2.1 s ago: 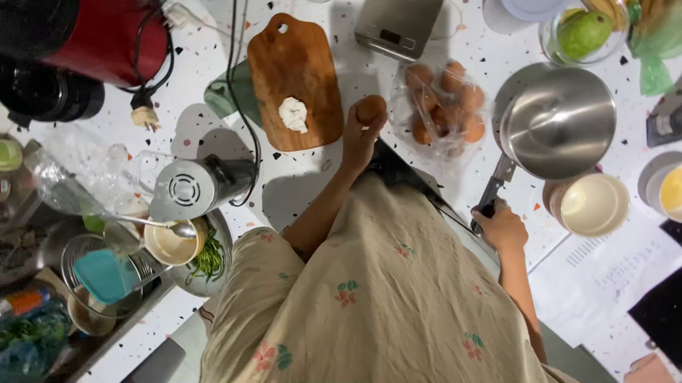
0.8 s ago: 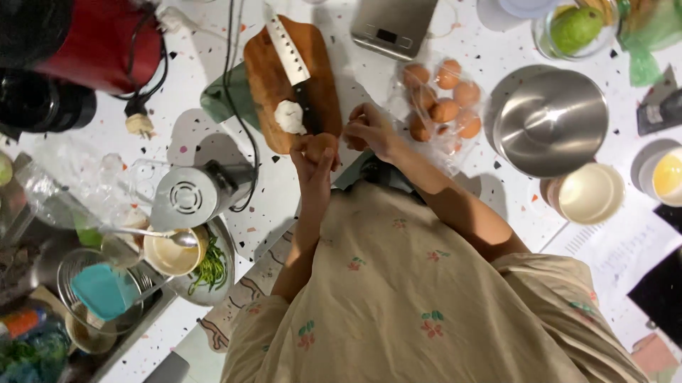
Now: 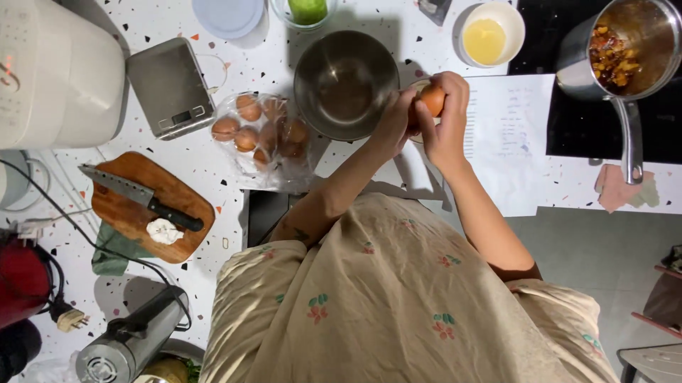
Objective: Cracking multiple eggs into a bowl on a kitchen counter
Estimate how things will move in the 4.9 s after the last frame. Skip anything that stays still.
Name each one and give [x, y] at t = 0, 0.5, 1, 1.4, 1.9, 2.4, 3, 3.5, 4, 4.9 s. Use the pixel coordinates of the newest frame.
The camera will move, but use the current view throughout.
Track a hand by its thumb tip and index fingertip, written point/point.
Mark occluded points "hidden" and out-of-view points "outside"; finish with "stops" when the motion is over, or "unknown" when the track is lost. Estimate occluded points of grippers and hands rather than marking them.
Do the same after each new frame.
brown egg: [430, 100] [474, 82] [457, 96] [439, 101] [438, 102] [436, 103] [439, 104] [435, 98] [435, 92] [437, 93]
brown egg: [412, 117] [429, 98] [419, 95] hidden hidden hidden [405, 119] [399, 116] [405, 110] hidden
left hand: [415, 90]/[410, 103] [428, 78]/[427, 89] [437, 105]/[441, 88] [432, 115]/[433, 92] [434, 110]/[428, 104] [438, 108]/[429, 110] [432, 100]/[432, 105] [422, 99]/[425, 98] [421, 98]/[434, 83] [427, 101]/[428, 77]
right hand: [423, 104]/[431, 82] [477, 73]/[476, 62] [455, 109]/[454, 83] [444, 118]/[438, 95] [435, 109]/[425, 95] [435, 106]/[425, 98] [449, 104]/[436, 90] [472, 110]/[458, 89] [467, 110]/[464, 85] [445, 110]/[452, 83]

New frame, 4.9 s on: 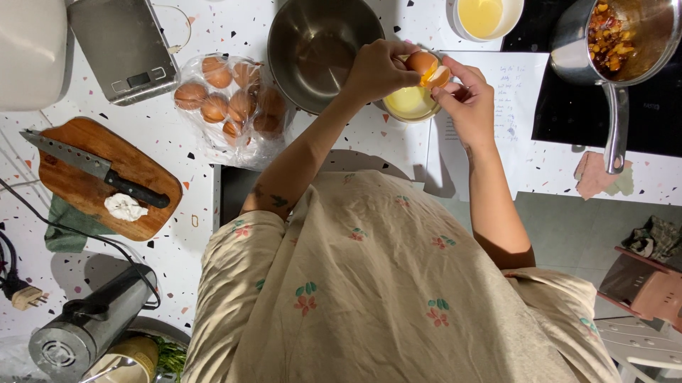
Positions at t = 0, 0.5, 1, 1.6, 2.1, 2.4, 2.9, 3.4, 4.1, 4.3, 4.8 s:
brown egg: [427, 69] [429, 71] [430, 73] [429, 73] [421, 74] [405, 71] [416, 71] [430, 75] [401, 58] [405, 59] [424, 73]
left hand: [416, 79]/[419, 51] [429, 93]/[417, 66] [421, 83]/[414, 63] [422, 84]/[410, 57] [410, 86]/[410, 71] [407, 87]/[407, 70] [407, 84]/[404, 55] [412, 85]/[416, 64] [403, 76]/[392, 43] [410, 78]/[398, 44] [416, 86]/[412, 62]
right hand: [435, 90]/[444, 60] [425, 94]/[442, 64] [430, 98]/[443, 68] [439, 96]/[454, 66] [444, 90]/[437, 58] [465, 89]/[449, 51] [427, 94]/[438, 62] [424, 95]/[435, 62] [442, 93]/[460, 64] [448, 90]/[466, 59] [444, 89]/[444, 60]

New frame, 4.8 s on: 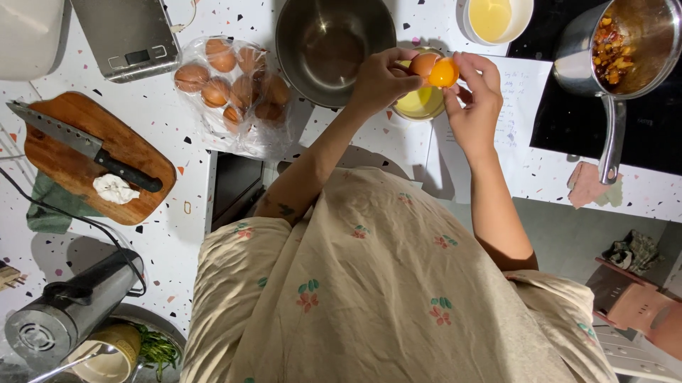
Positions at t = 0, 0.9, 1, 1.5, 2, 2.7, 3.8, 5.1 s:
brown egg: [432, 69] [427, 65] [317, 21] [281, 128] [173, 296] outside outside hidden
brown egg: hidden hidden hidden hidden hidden outside outside [154, 367]
left hand: [422, 82]/[419, 58] [328, 26]/[312, 21] [321, 40]/[302, 4] [290, 141]/[272, 134] [187, 301]/[172, 291] outside outside [131, 356]/[143, 342]
right hand: [450, 87]/[453, 57] [428, 79]/[442, 48] [422, 70]/[439, 38] [302, 130]/[286, 106] [189, 294]/[158, 287] [196, 329]/[173, 320] [240, 284]/[230, 265] [267, 224]/[258, 206]

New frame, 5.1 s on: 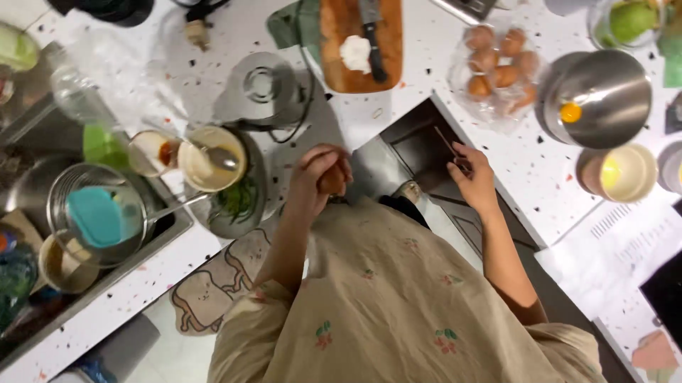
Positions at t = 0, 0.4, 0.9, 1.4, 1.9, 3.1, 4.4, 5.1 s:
brown egg: [332, 179] [386, 143] [443, 105] [491, 73] [488, 67] [651, 175] [665, 165] [660, 163]
brown egg: hidden hidden hidden [501, 72] [494, 80] outside [657, 191] [645, 192]
clear plastic bag of eggs: [494, 72] [505, 64] [500, 64] [499, 59] [499, 58] [533, 71] stops
left hand: [334, 154]/[348, 152] [490, 84]/[490, 90] [508, 109]/[500, 98] [497, 82]/[510, 48] [510, 47]/[500, 53] [670, 165]/[671, 167] [674, 170]/[662, 167] [654, 168]/[644, 164]
right hand: [451, 164]/[456, 146] [539, 105]/[539, 94] [506, 70]/[511, 58] [515, 75]/[516, 63] [489, 76]/[512, 66] outside [664, 177]/[654, 170] [651, 179]/[645, 178]

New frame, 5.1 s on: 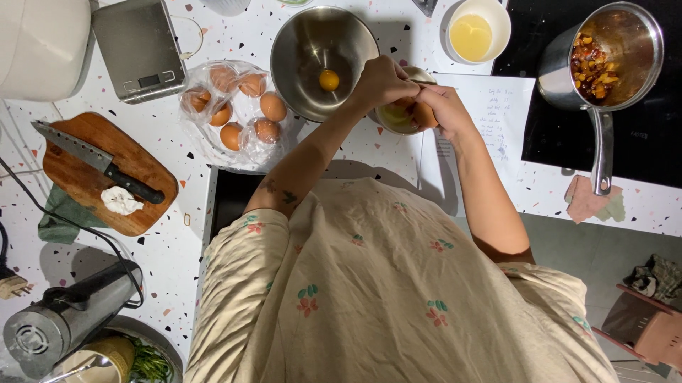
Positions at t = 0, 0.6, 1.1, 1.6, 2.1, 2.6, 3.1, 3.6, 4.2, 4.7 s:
brown egg: [410, 83] [414, 90] [423, 93] [428, 92] [425, 84] [412, 84] [411, 80] [419, 83] stops
brown egg: [424, 115] [431, 117] [438, 122] [442, 120] [443, 113] [451, 93] [443, 114] stops
left hand: [411, 91]/[395, 98] [420, 77]/[415, 86] [412, 70]/[406, 85] [409, 81]/[409, 81] [412, 93]/[414, 67] [406, 88]/[415, 71] [401, 86]/[410, 63] [408, 91]/[416, 61] [398, 83]/[407, 48] [409, 91]/[409, 60]
right hand: [419, 99]/[413, 103] [424, 98]/[415, 92] [436, 106]/[421, 92] [438, 103]/[421, 83] [435, 94]/[423, 70] [444, 99]/[430, 65] [436, 93]/[433, 67] [430, 98]/[420, 71] [436, 99]/[432, 70] [432, 97]/[430, 66]

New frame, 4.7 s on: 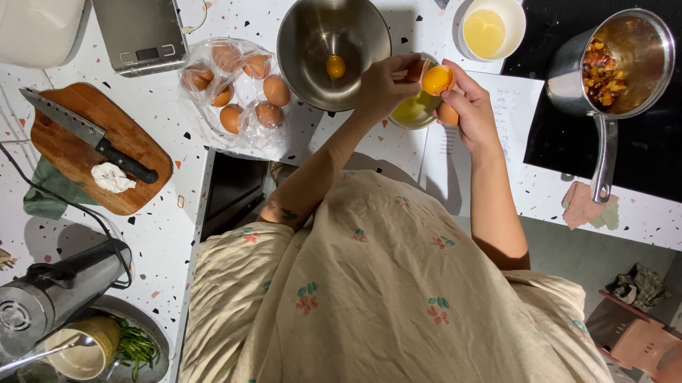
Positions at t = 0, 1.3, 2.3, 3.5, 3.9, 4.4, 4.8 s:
brown egg: [435, 80] [426, 75] [443, 81] [424, 79] [421, 74] stops
brown egg: [448, 114] [454, 110] [448, 116] [465, 102] [465, 117] [456, 120] [449, 122]
left hand: [419, 86]/[421, 54] [416, 85]/[424, 56] [408, 80]/[414, 46] [412, 92]/[425, 63] [416, 76]/[423, 57] [419, 71]/[430, 56] [420, 69]/[430, 55]
right hand: [443, 94]/[443, 62] [446, 95]/[450, 65] [448, 96]/[448, 65] [458, 99]/[447, 68] [458, 102]/[437, 82] [444, 109]/[427, 93] [440, 111]/[421, 97]

